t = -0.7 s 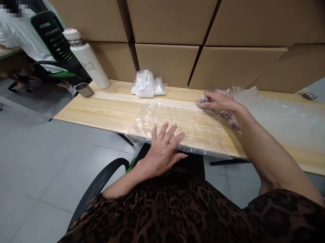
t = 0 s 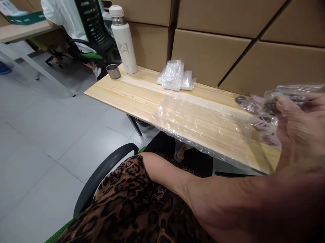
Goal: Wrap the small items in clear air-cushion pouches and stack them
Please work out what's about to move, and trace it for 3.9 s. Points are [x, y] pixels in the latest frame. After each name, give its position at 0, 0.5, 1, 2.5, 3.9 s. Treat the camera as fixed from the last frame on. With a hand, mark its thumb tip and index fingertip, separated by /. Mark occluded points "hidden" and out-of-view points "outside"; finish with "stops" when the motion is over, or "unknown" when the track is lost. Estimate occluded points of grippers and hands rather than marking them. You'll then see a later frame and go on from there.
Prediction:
clear air-cushion pouch: [201, 126] [201, 126] [201, 126] [192, 124] [195, 124]
bunch of dark wrapped badges: [287, 101] [243, 137] [226, 137] [209, 106] [195, 100]
right hand: [269, 100]/[293, 98] [253, 137]/[255, 135] [234, 145]/[248, 129] [203, 104]/[211, 108] [189, 106]/[198, 106]

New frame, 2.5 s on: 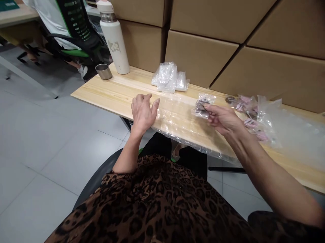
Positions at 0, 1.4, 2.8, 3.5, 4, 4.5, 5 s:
clear air-cushion pouch: [188, 125] [190, 124] [208, 116] [209, 91] [219, 92] [212, 88] [211, 103]
bunch of dark wrapped badges: [203, 107] [192, 101] [204, 100] [195, 82] [210, 91] [200, 86] [221, 107]
left hand: [160, 101]/[156, 98] [194, 100]/[190, 100] [212, 97]/[207, 102] [199, 83]/[201, 83] [212, 89]/[211, 86] [201, 86]/[198, 83] [215, 106]/[211, 106]
right hand: [199, 106]/[206, 109] [185, 107]/[194, 107] [210, 109]/[213, 101] [245, 118]/[229, 119] [229, 119]/[219, 120] [237, 125]/[242, 118] [216, 124]/[226, 102]

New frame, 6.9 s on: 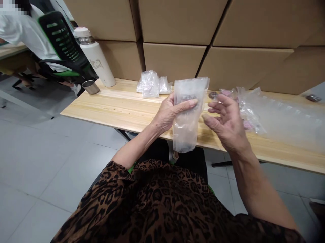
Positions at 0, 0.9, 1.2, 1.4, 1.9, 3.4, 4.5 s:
clear air-cushion pouch: [188, 113] [189, 101] [195, 103] [190, 107] [133, 73] [138, 85] [134, 83]
left hand: [199, 97]/[191, 94] [197, 90]/[192, 94] [201, 94]/[197, 104] [198, 100]/[193, 105] [128, 68]/[125, 71] [149, 81]/[148, 79] [157, 78]/[150, 67]
right hand: [201, 120]/[209, 101] [185, 127]/[189, 126] [190, 114]/[194, 107] [196, 109]/[206, 91] [186, 109]/[194, 89] [190, 112]/[190, 99] [260, 113]/[253, 114]

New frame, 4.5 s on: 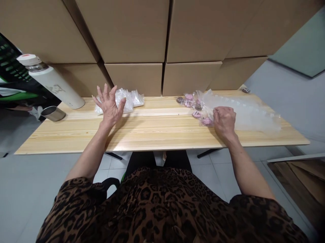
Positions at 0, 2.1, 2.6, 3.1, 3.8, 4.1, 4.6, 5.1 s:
clear air-cushion pouch: [223, 109] [152, 125] stops
clear air-cushion pouch: hidden hidden [250, 101] [244, 105] [235, 112] stops
bunch of pink wrapped badges: [203, 118] [203, 118] [203, 118] [203, 118] [203, 118] [199, 112] [204, 122] [206, 114]
single pink wrapped badge: hidden [127, 135] [122, 140] [123, 141] [122, 140] [115, 143] [116, 142] [125, 141]
left hand: [125, 97]/[117, 87] [127, 127]/[123, 123] [121, 134]/[118, 128] [122, 134]/[118, 128] [122, 134]/[117, 128] [122, 137]/[111, 126] [122, 138]/[112, 127] [135, 139]/[129, 127]

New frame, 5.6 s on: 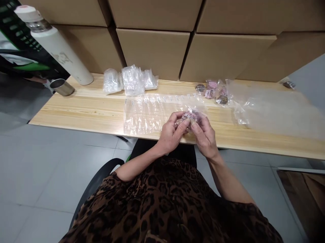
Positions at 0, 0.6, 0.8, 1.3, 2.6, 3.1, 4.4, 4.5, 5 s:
clear air-cushion pouch: [161, 115] [161, 115] [161, 115] [161, 115] [172, 114] [169, 116] [165, 117] [166, 116] [168, 116]
bunch of pink wrapped badges: [188, 120] [184, 120] [181, 118] [178, 121] [228, 117] [161, 104] [154, 110] [155, 111] [159, 111]
left hand: [190, 119]/[187, 114] [180, 115]/[184, 119] [178, 115]/[179, 120] [175, 120]/[179, 119] [130, 112]/[125, 107] [134, 108]/[131, 113] [152, 104]/[151, 102] [155, 104]/[153, 102] [160, 103]/[157, 104]
right hand: [191, 123]/[188, 112] [183, 128]/[188, 111] [183, 125]/[182, 112] [179, 122]/[181, 118] [221, 114]/[238, 121] [159, 97]/[166, 103] [148, 99]/[156, 109] [147, 100]/[156, 109] [162, 97]/[168, 99]

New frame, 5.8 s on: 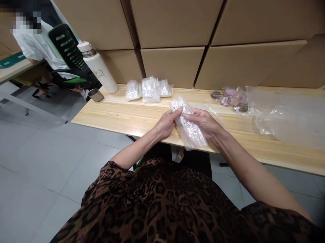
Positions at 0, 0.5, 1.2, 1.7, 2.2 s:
clear air-cushion pouch: [189, 124] [189, 122] [196, 125] [195, 124] [192, 125]
left hand: [185, 108]/[183, 110] [188, 110]/[183, 109] [193, 110]/[192, 111] [191, 107]/[191, 107] [191, 112]/[191, 110]
right hand: [180, 115]/[182, 114] [182, 125]/[185, 110] [193, 122]/[189, 117] [204, 115]/[205, 115] [187, 118]/[189, 121]

